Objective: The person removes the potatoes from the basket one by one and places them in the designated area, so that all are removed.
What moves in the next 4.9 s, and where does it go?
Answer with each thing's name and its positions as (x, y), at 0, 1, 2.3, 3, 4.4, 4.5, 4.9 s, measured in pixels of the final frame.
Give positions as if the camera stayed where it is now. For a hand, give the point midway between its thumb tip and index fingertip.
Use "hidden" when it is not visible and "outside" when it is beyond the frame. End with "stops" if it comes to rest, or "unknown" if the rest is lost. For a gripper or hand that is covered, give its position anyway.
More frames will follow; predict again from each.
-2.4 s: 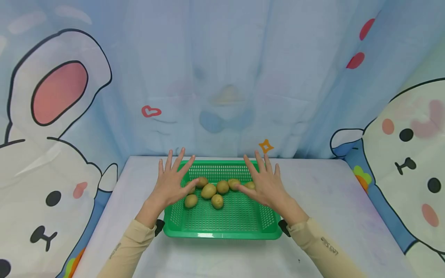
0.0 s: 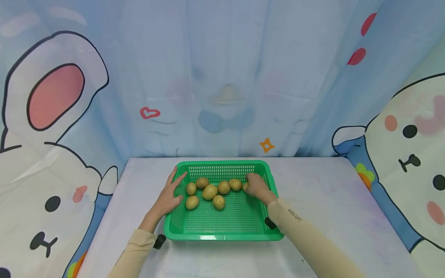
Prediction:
yellow potato: (246, 187) (262, 163) (284, 186) stops
right hand: (259, 183) (273, 161) (296, 181) (269, 160) (247, 181) (247, 181) (252, 174)

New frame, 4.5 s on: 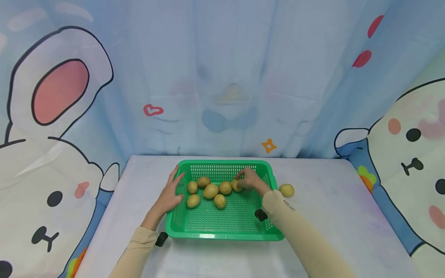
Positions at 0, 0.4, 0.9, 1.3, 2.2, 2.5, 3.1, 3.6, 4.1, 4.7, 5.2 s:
yellow potato: (236, 185) (240, 178) (276, 166) (304, 184) (309, 193) stops
round yellow potato: (225, 188) (225, 188) (225, 188) (225, 188) (225, 188) (225, 188) (225, 188) (225, 188) (229, 187) (234, 184) (250, 171)
right hand: (249, 181) (254, 174) (287, 164) (316, 180) (318, 183) (301, 168) (260, 166) (248, 179) (243, 181) (247, 176) (263, 166)

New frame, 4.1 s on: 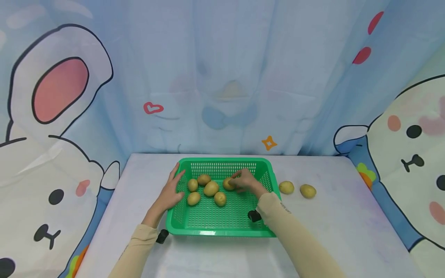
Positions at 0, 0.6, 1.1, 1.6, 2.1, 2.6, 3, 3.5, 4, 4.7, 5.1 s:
round yellow potato: (229, 184) (234, 181) (250, 168) (290, 175) (303, 199) (303, 206) (306, 205) stops
right hand: (243, 179) (247, 174) (264, 163) (302, 170) (315, 193) (314, 199) (313, 191) (279, 165) (247, 174) (234, 192) (234, 192)

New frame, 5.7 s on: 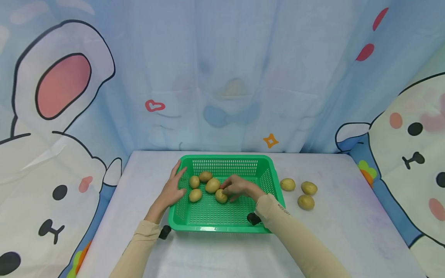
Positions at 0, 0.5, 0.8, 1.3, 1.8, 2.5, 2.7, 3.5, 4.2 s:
round yellow potato: (221, 196) (223, 193) (234, 185) (266, 175) (308, 187) (328, 204) stops
right hand: (234, 189) (236, 186) (247, 178) (279, 168) (320, 181) (340, 198) (340, 198) (307, 170) (247, 167)

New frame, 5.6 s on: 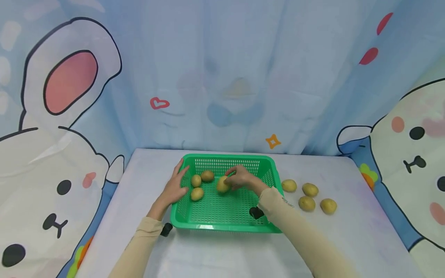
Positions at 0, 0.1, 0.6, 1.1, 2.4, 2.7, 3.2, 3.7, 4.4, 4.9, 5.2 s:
large yellow potato: (223, 185) (227, 183) (261, 174) (301, 198) (304, 219) stops
brownish potato: (207, 176) (207, 176) (207, 176) (207, 176) (207, 176) (207, 176) (207, 176) (207, 176) (207, 179) (214, 178) (228, 176)
right hand: (237, 178) (240, 176) (275, 167) (313, 192) (312, 194) (294, 173) (247, 167) (222, 170) (223, 174) (228, 174) (242, 172)

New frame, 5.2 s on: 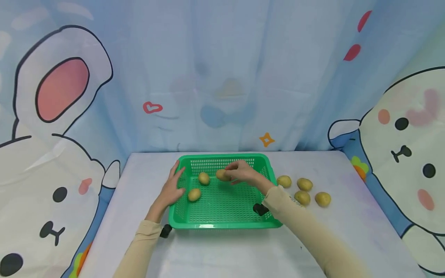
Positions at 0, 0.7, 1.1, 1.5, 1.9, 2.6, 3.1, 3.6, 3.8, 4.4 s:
brownish potato: (222, 175) (275, 181) (317, 195) (331, 213) (326, 222) (315, 227) stops
right hand: (237, 171) (289, 176) (330, 189) (344, 206) (339, 215) (332, 213) (315, 177) (256, 159) (239, 163) (212, 177)

